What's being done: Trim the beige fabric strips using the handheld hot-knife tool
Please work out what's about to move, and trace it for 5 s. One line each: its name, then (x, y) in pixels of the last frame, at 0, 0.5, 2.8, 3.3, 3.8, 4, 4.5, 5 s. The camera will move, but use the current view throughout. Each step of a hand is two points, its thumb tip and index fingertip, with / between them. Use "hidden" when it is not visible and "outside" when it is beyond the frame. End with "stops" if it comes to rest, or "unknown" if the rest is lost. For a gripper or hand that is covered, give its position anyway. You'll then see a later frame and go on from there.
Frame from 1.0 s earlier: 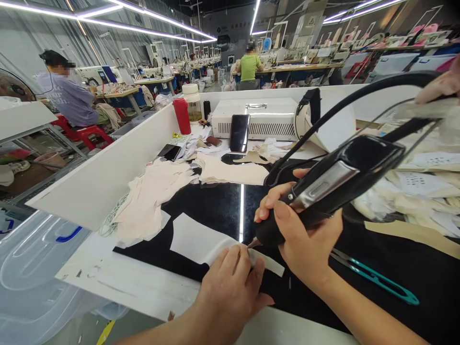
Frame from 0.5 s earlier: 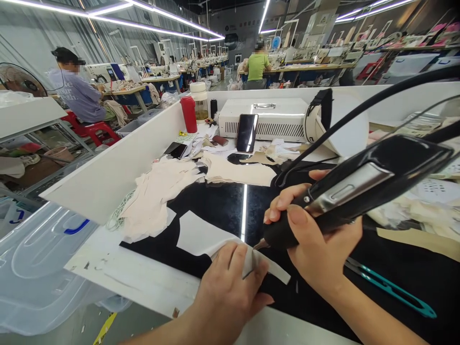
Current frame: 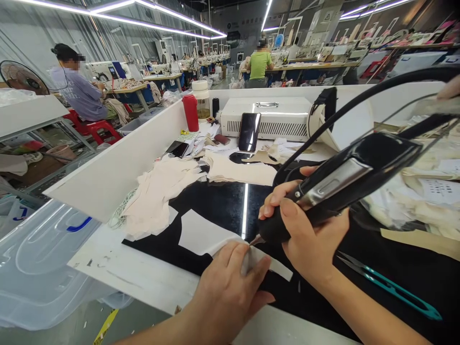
black handheld hot-knife tool: (341, 187) (371, 239) (334, 236) (319, 228) (311, 218) (320, 230) (340, 239) (346, 241)
beige fabric piece: (221, 242) (221, 239) (219, 243) (219, 242) (219, 243) (224, 265) (236, 255) (243, 275)
left hand: (269, 285)/(265, 258) (225, 252)/(241, 246) (253, 278)/(254, 265) (255, 281)/(256, 262) (258, 283)/(256, 264) (279, 322)/(263, 278) (267, 295)/(262, 285) (251, 283)/(251, 270)
right hand: (276, 194)/(299, 186) (332, 233)/(356, 195) (306, 227)/(335, 193) (287, 217)/(323, 189) (277, 207)/(315, 183) (289, 222)/(323, 194) (299, 237)/(332, 204) (296, 237)/(328, 203)

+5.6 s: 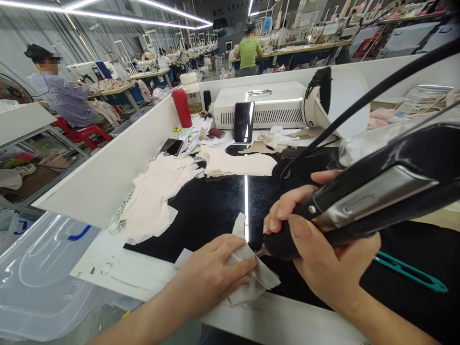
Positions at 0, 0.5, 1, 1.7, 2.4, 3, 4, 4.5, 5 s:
black handheld hot-knife tool: (370, 195) (360, 192) (362, 196) (358, 200) (344, 181) (338, 169) (382, 170) stops
beige fabric piece: (246, 265) (249, 270) (242, 282) (245, 283) (246, 282) (243, 280) hidden (265, 263) (235, 174)
left hand: (250, 276)/(256, 261) (258, 283)/(259, 262) (249, 254)/(255, 250) (240, 262)/(246, 254) (239, 262)/(246, 253) (238, 257)/(245, 252) (270, 235)/(270, 245) (217, 196)/(227, 207) unknown
right hand: (281, 207)/(316, 179) (273, 206)/(305, 178) (282, 218)/(312, 182) (286, 213)/(311, 179) (253, 197)/(289, 172) (259, 190)/(290, 166) (266, 218)/(239, 226) unknown

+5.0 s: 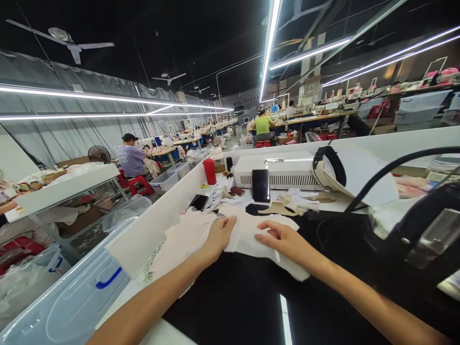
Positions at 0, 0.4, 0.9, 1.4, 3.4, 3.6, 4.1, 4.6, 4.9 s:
black handheld hot-knife tool: (428, 240) (428, 240) (428, 240) (428, 240) (428, 240) (428, 240) (428, 240) outside (404, 222)
beige fabric piece: (255, 238) (256, 224) stops
beige fabric piece: hidden hidden (191, 246) hidden (261, 264) (253, 325) (272, 337) (271, 339) (272, 342)
right hand: (252, 234)/(257, 237) (274, 220)/(273, 213) (268, 236)/(266, 234) (263, 254)/(260, 254) (273, 258)/(273, 260) outside unknown

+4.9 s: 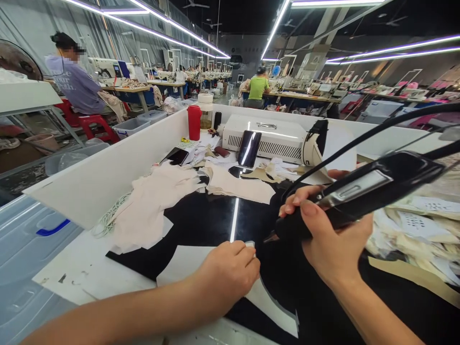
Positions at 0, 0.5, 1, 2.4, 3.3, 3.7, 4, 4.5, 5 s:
black handheld hot-knife tool: (356, 195) (345, 196) (347, 195) (346, 196) (347, 196) (349, 196) (345, 197) (338, 197) (389, 199)
beige fabric piece: (230, 275) (230, 279) (227, 278) (226, 279) (227, 278) (227, 278) (226, 279) (226, 279) (216, 261)
left hand: (252, 267)/(248, 272) (252, 267)/(250, 273) (258, 274)/(252, 270) (256, 276)/(254, 269) (257, 271)/(253, 269) (257, 270)/(254, 268) (255, 271)/(255, 266) (255, 271)/(255, 265) (242, 252)/(241, 250)
right hand: (295, 198)/(324, 175) (291, 198)/(313, 179) (288, 198)/(308, 182) (283, 199)/(308, 185) (292, 198)/(312, 184) (290, 194)/(312, 184) (283, 196)/(306, 184) (282, 199)/(301, 185) (299, 204)/(344, 182)

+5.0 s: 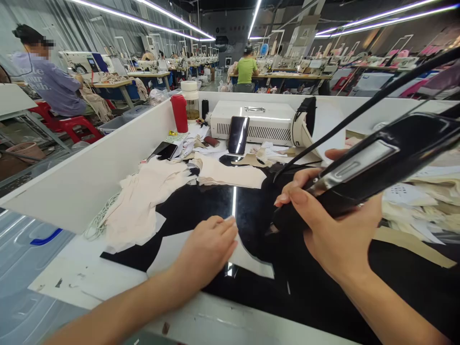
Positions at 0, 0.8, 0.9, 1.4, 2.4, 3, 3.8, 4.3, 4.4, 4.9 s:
black handheld hot-knife tool: (367, 171) (407, 237) (408, 237) (405, 238) (415, 226) (407, 220) (420, 240) (393, 252) (390, 253) (394, 261)
beige fabric piece: (212, 249) (203, 241) (204, 241) (204, 242) (206, 241) (203, 242) (205, 241) (203, 245) stops
left hand: (236, 238)/(236, 236) (250, 259)/(248, 274) (250, 259)/(246, 275) (250, 258)/(246, 275) (258, 262)/(251, 281) (258, 263)/(250, 281) (242, 261)/(240, 273) (248, 264)/(243, 273) (247, 265)/(242, 273) (243, 269)/(244, 276)
right hand: (281, 186)/(325, 158) (316, 236)/(351, 204) (317, 236)/(352, 204) (321, 239)/(351, 207) (328, 229)/(356, 198) (309, 220)/(343, 198) (331, 242)/(357, 211) (335, 245)/(366, 211) (336, 246)/(366, 212) (333, 250)/(369, 221)

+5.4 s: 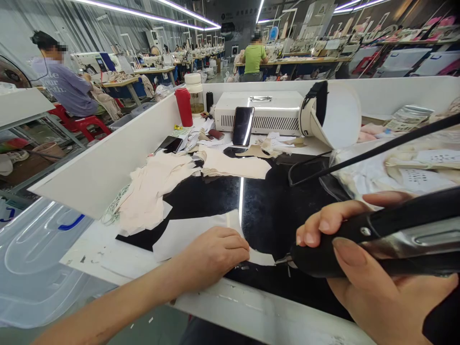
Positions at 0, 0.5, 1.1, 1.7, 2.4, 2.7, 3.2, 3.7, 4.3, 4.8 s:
black handheld hot-knife tool: (385, 237) (382, 239) (362, 213) (372, 219) (370, 233) (369, 235) (372, 239) (373, 241) (391, 170) (340, 177)
beige fabric piece: (206, 232) (207, 232) (207, 231) (207, 232) (206, 232) (206, 233) (205, 231) (203, 231) (232, 240) (222, 252)
left hand: (242, 254)/(249, 262) (239, 254)/(251, 263) (247, 263)/(254, 266) (245, 259)/(253, 266) (244, 261)/(254, 267) (246, 261)/(254, 266) (239, 257)/(251, 266) (236, 256)/(248, 262) (226, 247)/(231, 255) (244, 249)/(255, 230)
right hand: (322, 226)/(366, 204) (321, 229)/(364, 206) (295, 215)/(325, 188) (312, 217)/(345, 190) (309, 231)/(338, 202) (308, 234)/(335, 204) (313, 235)/(342, 206) (313, 231)/(343, 205) (307, 177)/(343, 161) (283, 184)/(304, 174)

